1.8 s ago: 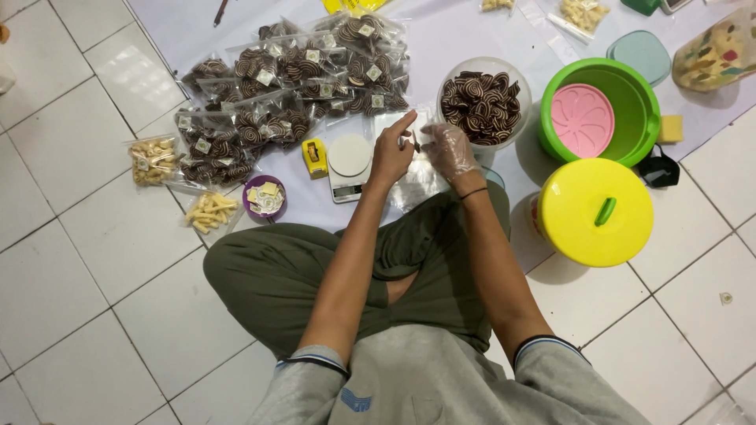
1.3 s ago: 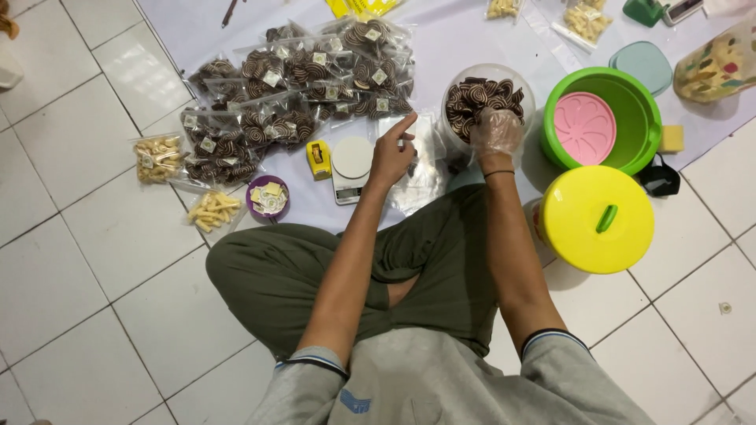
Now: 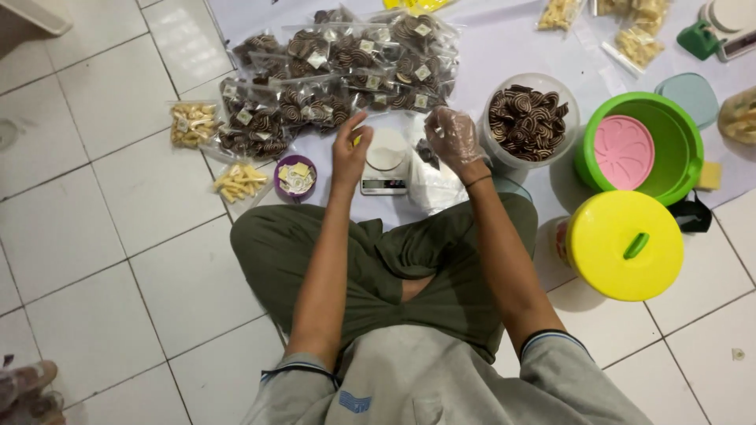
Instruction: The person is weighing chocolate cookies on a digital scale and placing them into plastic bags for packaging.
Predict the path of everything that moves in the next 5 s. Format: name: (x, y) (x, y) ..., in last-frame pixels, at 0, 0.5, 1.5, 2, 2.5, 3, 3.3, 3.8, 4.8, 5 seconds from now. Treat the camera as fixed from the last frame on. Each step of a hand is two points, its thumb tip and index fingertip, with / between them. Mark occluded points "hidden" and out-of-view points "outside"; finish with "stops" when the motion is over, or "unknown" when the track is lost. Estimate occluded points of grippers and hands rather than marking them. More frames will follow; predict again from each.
clear plastic bag of chocolate cookies: (428, 151) (377, 146) stops
chocolate swirl cookie: hidden hidden hidden hidden hidden (450, 119) (429, 128) (394, 143) stops
chocolate swirl cookie piece: hidden hidden hidden hidden hidden hidden (435, 114) (423, 124) (429, 121) (410, 133)
left hand: (371, 129)/(364, 112) (323, 154)/(319, 144) (364, 157)/(364, 144) (487, 184)/(499, 166) (385, 158)/(389, 145) (347, 165)/(347, 153) (343, 167)/(346, 154) (340, 167)/(343, 154) (335, 163)/(338, 149) (335, 163)/(338, 149)
right hand: (427, 128)/(429, 125) (421, 141)/(428, 141) (460, 139)/(462, 128) (499, 128)/(499, 101) (533, 106)/(539, 93) (445, 107)/(454, 99) (431, 119)/(437, 116) (424, 112)/(430, 113) (430, 121)/(434, 122) (413, 124)/(410, 132)

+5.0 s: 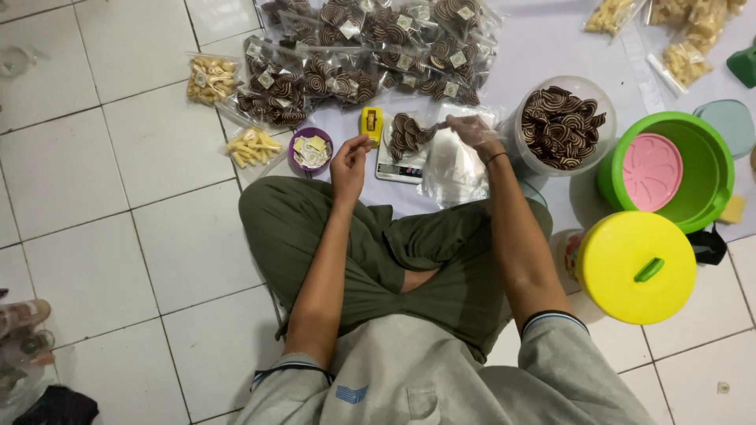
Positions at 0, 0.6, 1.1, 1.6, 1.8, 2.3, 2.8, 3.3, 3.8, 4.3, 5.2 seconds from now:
clear plastic bag of chocolate cookies: (406, 135) (406, 135) (406, 135) (406, 135) (406, 135) (406, 135) (406, 135) (406, 135) (406, 135) (415, 109) (440, 147)
round chocolate swirl cookie: hidden hidden hidden (587, 124) (565, 114) (450, 123) (424, 126) (424, 126) (424, 126) hidden hidden
left hand: (362, 150)/(367, 136) (367, 146)/(371, 134) (372, 145)/(380, 134) (374, 146)/(380, 135) (373, 146)/(379, 134) (365, 148)/(370, 136) (366, 148)/(370, 135) (368, 146)/(373, 134) (368, 151)/(373, 137) (315, 147)/(314, 137) (333, 129)/(330, 132)
right hand: (445, 118)/(439, 125) (540, 109)/(549, 100) (535, 128)/(540, 121) (573, 122)/(584, 106) (566, 109)/(577, 99) (458, 118)/(459, 113) (462, 117)/(465, 114) (471, 137)/(474, 133) (425, 149)/(440, 130) (439, 107)/(437, 110) (459, 142)/(461, 138)

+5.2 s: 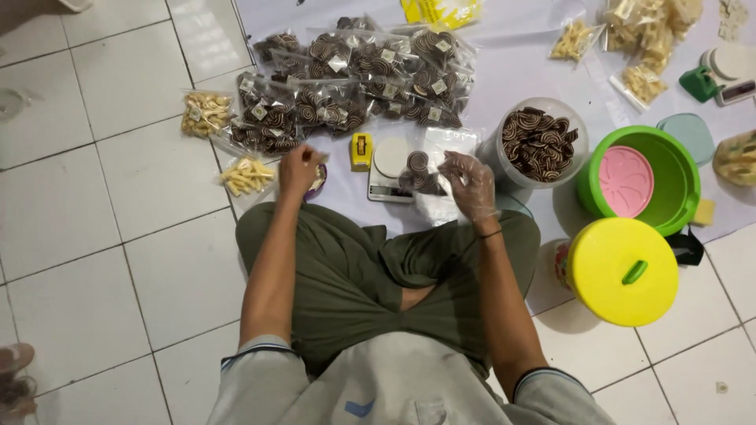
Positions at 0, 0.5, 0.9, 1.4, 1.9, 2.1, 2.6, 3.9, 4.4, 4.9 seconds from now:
clear plastic bag of chocolate cookies: (423, 174) (421, 180) (423, 172) (425, 166) (422, 161) (421, 173) (450, 154) (419, 171) stops
small paper label: hidden hidden hidden (326, 165) (342, 137) (397, 127) hidden hidden hidden hidden
left hand: (319, 156)/(316, 159) (307, 161)/(302, 160) (313, 173)/(306, 167) (342, 166)/(337, 162) (354, 134)/(348, 132) (412, 146)/(404, 144) (459, 128)/(459, 124) (403, 177)/(401, 173) (410, 173)/(407, 168) (413, 173)/(409, 166)
right hand: (441, 168)/(442, 165) (443, 165)/(442, 163) (442, 161)/(443, 159) (442, 155)/(441, 155) (442, 145)/(442, 148) (437, 159)/(435, 157) (476, 131)/(479, 128) (420, 162)/(425, 143) (449, 157)/(425, 152) (449, 159)/(427, 151)

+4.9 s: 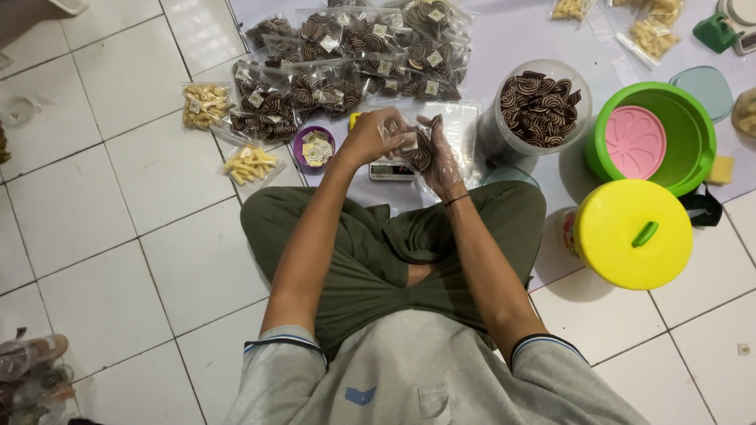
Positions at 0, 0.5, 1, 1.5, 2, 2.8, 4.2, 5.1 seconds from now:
clear plastic bag of chocolate cookies: (417, 142) (419, 141) (419, 143) (430, 130) (404, 120) (409, 142) (404, 154) (407, 138)
small paper label: hidden (417, 145) (427, 140) (438, 136) (423, 142) (397, 152) hidden hidden
left hand: (407, 141)/(403, 134) (419, 145)/(417, 140) (418, 142)/(409, 144) (375, 88)/(369, 88) (418, 118)/(412, 108) (399, 118)/(411, 118) (388, 120)/(393, 119) (402, 124)/(388, 117)
right hand: (443, 122)/(421, 118) (446, 125)/(420, 118) (441, 125)/(422, 115) (460, 123)/(430, 113) (436, 120)/(415, 114) (430, 122)/(428, 111) (434, 121)/(428, 113) (431, 115)/(429, 100)

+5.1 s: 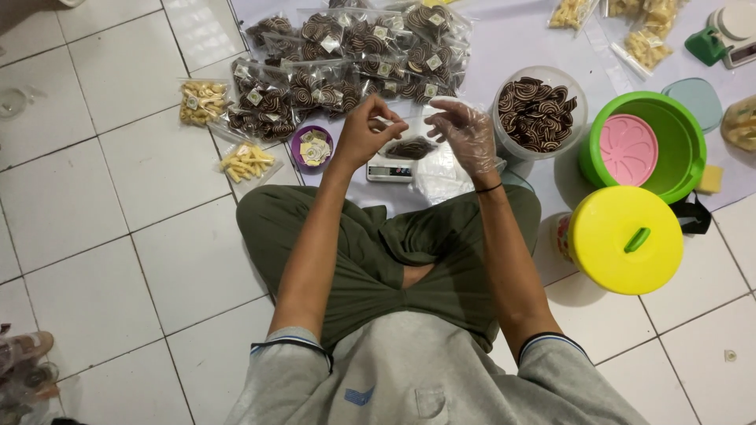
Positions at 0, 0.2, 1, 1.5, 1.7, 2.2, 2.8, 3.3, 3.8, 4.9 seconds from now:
left hand: (405, 126)/(391, 118) (405, 118)/(403, 111) (391, 121)/(399, 119) (407, 119)/(408, 115) (408, 121)/(410, 120) (388, 125)/(394, 124) (391, 123)/(396, 109) (395, 124)/(399, 120) (395, 124)/(397, 121) (391, 131)/(399, 124)
right hand: (435, 118)/(433, 103) (437, 116)/(435, 109) (445, 116)/(439, 113) (434, 120)/(436, 106) (438, 121)/(439, 117) (441, 122)/(435, 118) (433, 122)/(434, 112) (443, 123)/(438, 118) (434, 126)/(434, 118) (428, 131)/(431, 125)

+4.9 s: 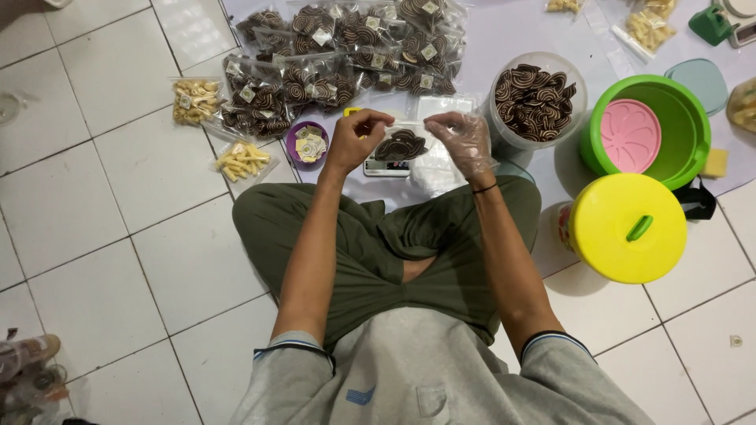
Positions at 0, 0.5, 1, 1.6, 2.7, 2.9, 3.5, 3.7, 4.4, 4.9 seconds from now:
clear plastic bag of chocolate cookies: (400, 143) (405, 145) (392, 150) (420, 144) (423, 151) stops
left hand: (384, 127)/(392, 120) (402, 133)/(403, 135) (377, 132)/(380, 132) (348, 145)/(340, 139) (359, 146)/(356, 148) (357, 150)/(356, 151) (350, 160)/(346, 160) (347, 149)/(346, 148) (355, 146)/(355, 150) (354, 147)/(354, 153)
right hand: (421, 126)/(424, 120) (419, 130)/(420, 120) (408, 135)/(410, 135) (429, 131)/(434, 131) (435, 137)/(439, 138) (437, 136)/(440, 136) (435, 132)/(440, 133) (436, 133)/(440, 133) stops

